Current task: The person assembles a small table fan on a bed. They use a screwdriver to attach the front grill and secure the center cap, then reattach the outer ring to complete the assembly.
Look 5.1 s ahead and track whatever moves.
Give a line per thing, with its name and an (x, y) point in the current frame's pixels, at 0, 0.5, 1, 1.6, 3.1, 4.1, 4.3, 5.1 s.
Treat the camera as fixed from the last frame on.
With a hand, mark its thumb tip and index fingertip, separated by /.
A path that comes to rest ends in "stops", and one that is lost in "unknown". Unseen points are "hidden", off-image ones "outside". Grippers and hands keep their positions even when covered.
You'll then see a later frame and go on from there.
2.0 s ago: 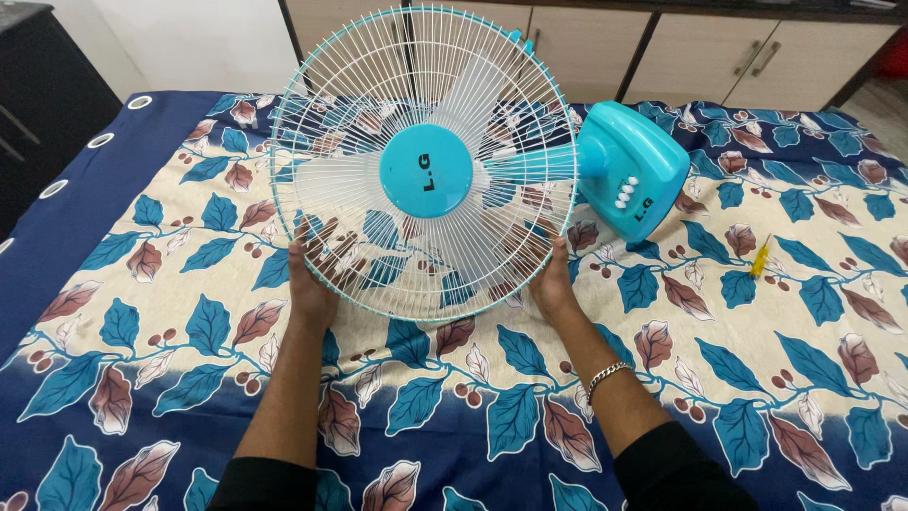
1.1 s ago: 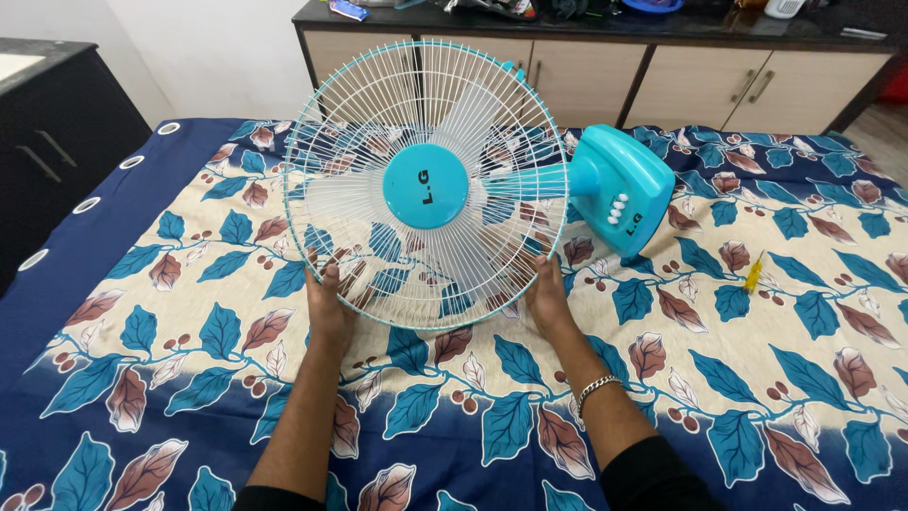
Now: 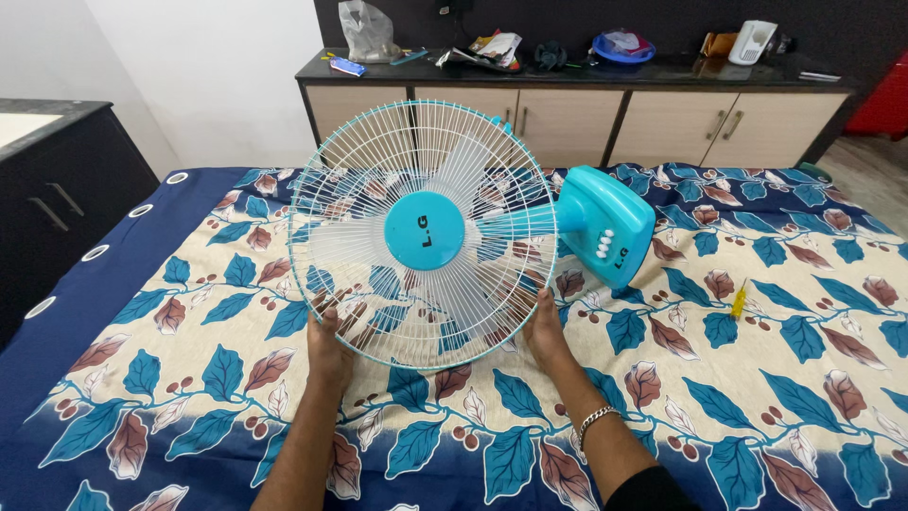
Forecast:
yellow screwdriver: (739, 299) (739, 299) (739, 299) (739, 299) (588, 301) (558, 301) (562, 297) (583, 246)
left hand: (330, 307)/(331, 290) (324, 307)/(325, 287) (298, 307)/(324, 280) (435, 282)/(423, 251) (355, 297)/(281, 287) (332, 310)/(310, 296) (323, 316)/(314, 305) (301, 282)/(295, 289)
right hand: (546, 289)/(526, 274) (539, 289)/(524, 278) (621, 266)/(612, 274) (688, 300)/(703, 286) (581, 289)/(564, 288) (546, 294)/(531, 289) (552, 291)/(536, 286) (567, 243)/(558, 237)

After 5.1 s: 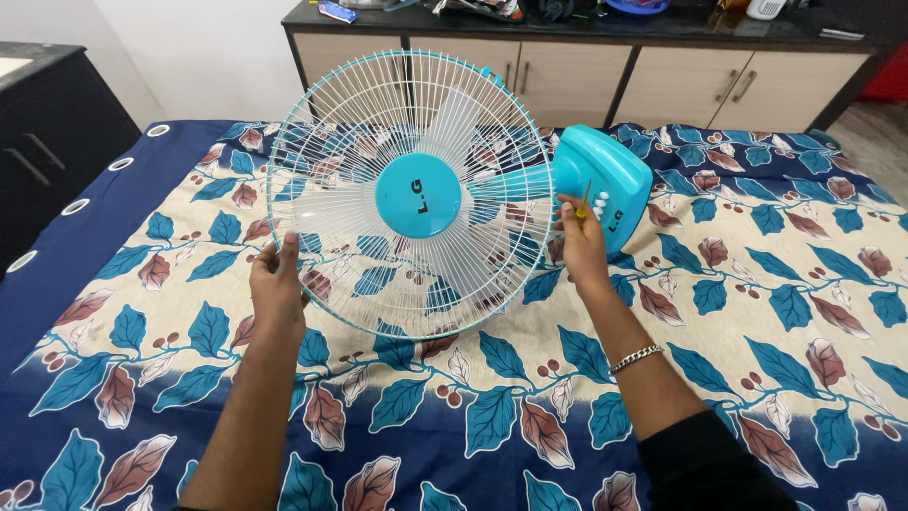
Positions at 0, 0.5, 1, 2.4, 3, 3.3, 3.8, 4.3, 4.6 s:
yellow screwdriver: (582, 209) (572, 221) stops

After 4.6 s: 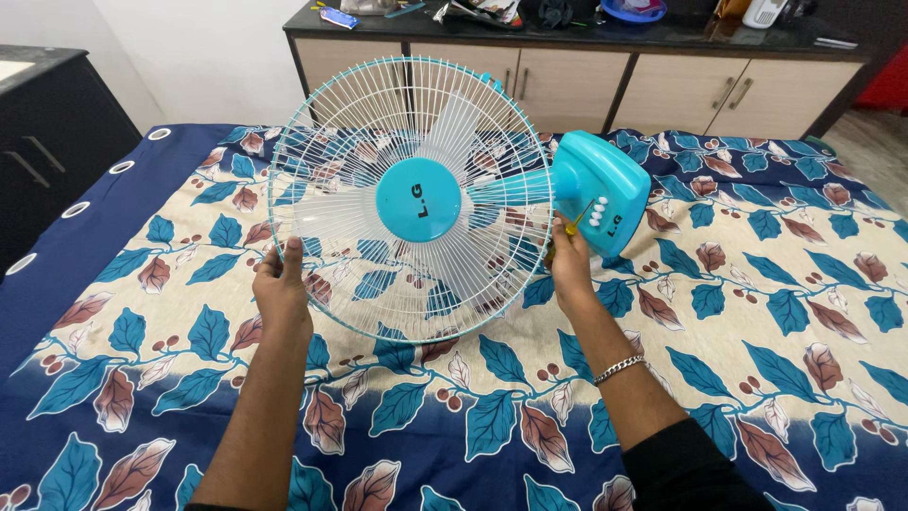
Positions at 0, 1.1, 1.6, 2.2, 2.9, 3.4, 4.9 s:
left hand: (293, 242)/(292, 246) (293, 241)/(288, 243) (312, 245)/(273, 233) (327, 243)/(280, 230) stops

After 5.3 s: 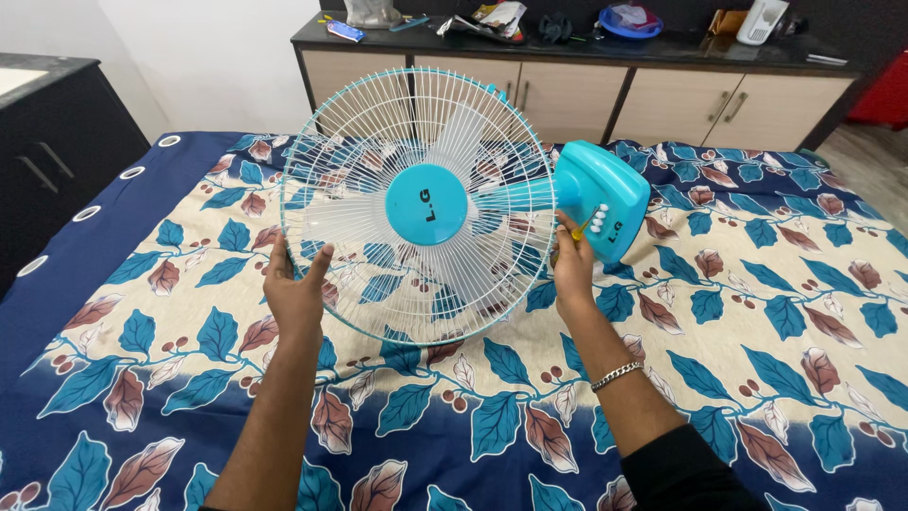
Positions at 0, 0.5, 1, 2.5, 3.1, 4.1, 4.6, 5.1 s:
yellow screwdriver: (577, 233) (576, 231) (575, 225) (575, 225) (575, 225) (574, 222) (571, 210) (572, 205)
left hand: (331, 250)/(287, 234) (321, 236)/(274, 222) (313, 212)/(299, 214) (313, 213)/(301, 207) (315, 212)/(302, 209) (304, 190)/(300, 198) (332, 139)/(303, 174) (340, 137)/(318, 170)
right hand: (561, 228)/(554, 213) (563, 225)/(556, 212) (566, 218)/(554, 213) (566, 217)/(552, 215) (567, 217)/(552, 214) (564, 216)/(552, 211) (563, 203)/(549, 202) (564, 204)/(553, 198)

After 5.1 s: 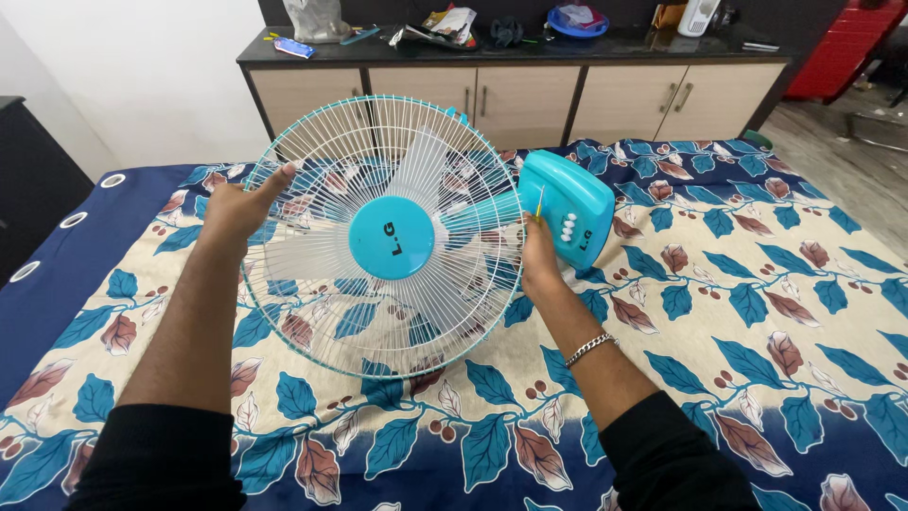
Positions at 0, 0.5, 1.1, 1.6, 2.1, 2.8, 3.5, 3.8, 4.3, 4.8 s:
turquoise table fan: (427, 233) (430, 235) (432, 238) (408, 261) (406, 268) (410, 259) (411, 250) (421, 259) (434, 271) (475, 275)
yellow screwdriver: (538, 217) (538, 220) (544, 228) (527, 290) (591, 281) (617, 240) (591, 223) (561, 288) (570, 296) (605, 257)
turquoise plastic outer ring: (383, 236) (384, 238) (388, 244) (372, 267) (367, 272) (371, 264) (378, 259) (382, 269) (407, 289) (473, 296)
white wire front grill with turquoise cap: (392, 237) (393, 238) (393, 244) (350, 268) (339, 275) (352, 270) (374, 265) (399, 268) (455, 267) (519, 268)
left hand: (294, 173)/(275, 207) (299, 171)/(260, 208) (292, 168)/(246, 197) (275, 160)/(248, 190) (249, 197)/(235, 210) (240, 248)/(237, 230) (249, 265)/(233, 250) (263, 299)/(228, 286) (352, 381)/(323, 369) (449, 457)/(432, 412)
right hand: (530, 216)/(519, 211) (531, 218)/(520, 214) (536, 224)/(517, 223) (525, 280)/(501, 273) (574, 274)/(574, 280) (567, 262)/(612, 241) (542, 230)/(597, 217) (538, 280)/(549, 289) (539, 299)/(557, 294) (575, 260)/(592, 250)

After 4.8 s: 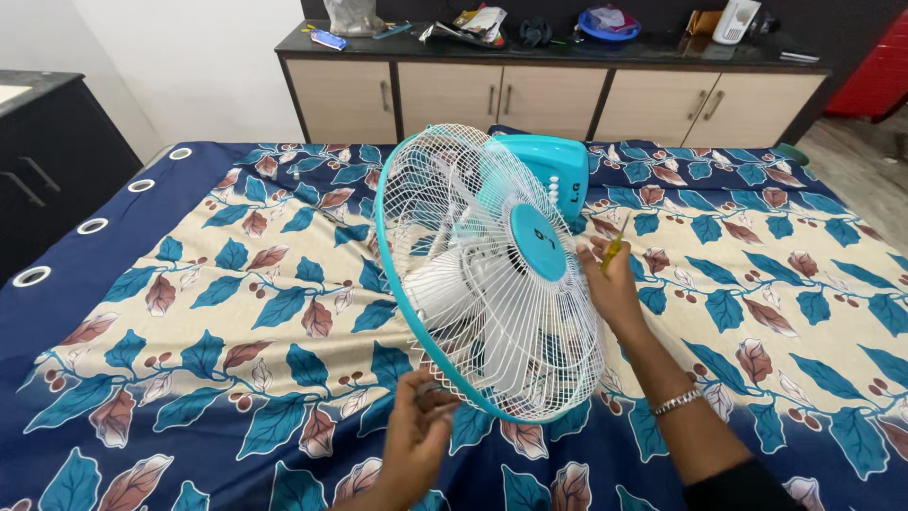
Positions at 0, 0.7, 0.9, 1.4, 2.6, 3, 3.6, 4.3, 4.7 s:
turquoise table fan: (485, 255) (491, 257) (485, 254) (451, 235) (433, 249) (433, 250) (431, 256) (442, 264) (442, 264)
yellow screwdriver: (613, 248) (580, 399) (561, 391) (483, 355) (544, 262) hidden hidden (577, 279) (711, 295)
turquoise plastic outer ring: (482, 275) (491, 277) (481, 272) (434, 248) (401, 264) (403, 268) (398, 281) (412, 335) (550, 304)
white wire front grill with turquoise cap: (528, 251) (533, 254) (525, 248) (480, 230) (426, 263) (428, 261) (411, 281) (424, 288) (427, 288)
left hand: (447, 419)/(435, 377) (361, 306)/(349, 282) (351, 299)/(334, 275) (303, 176)/(326, 198) (301, 149)/(287, 165) (344, 166)/(280, 167) (365, 153)/(336, 136) (355, 210)/(378, 188) (419, 188)/(405, 158)
right hand: (583, 249)/(602, 242) (519, 430)/(576, 374) (506, 422)/(550, 371) (438, 383)/(479, 350) (548, 234)/(526, 247) (561, 220)/(548, 218) (536, 221)/(532, 217) (568, 270)/(563, 267) (757, 250)/(728, 252)

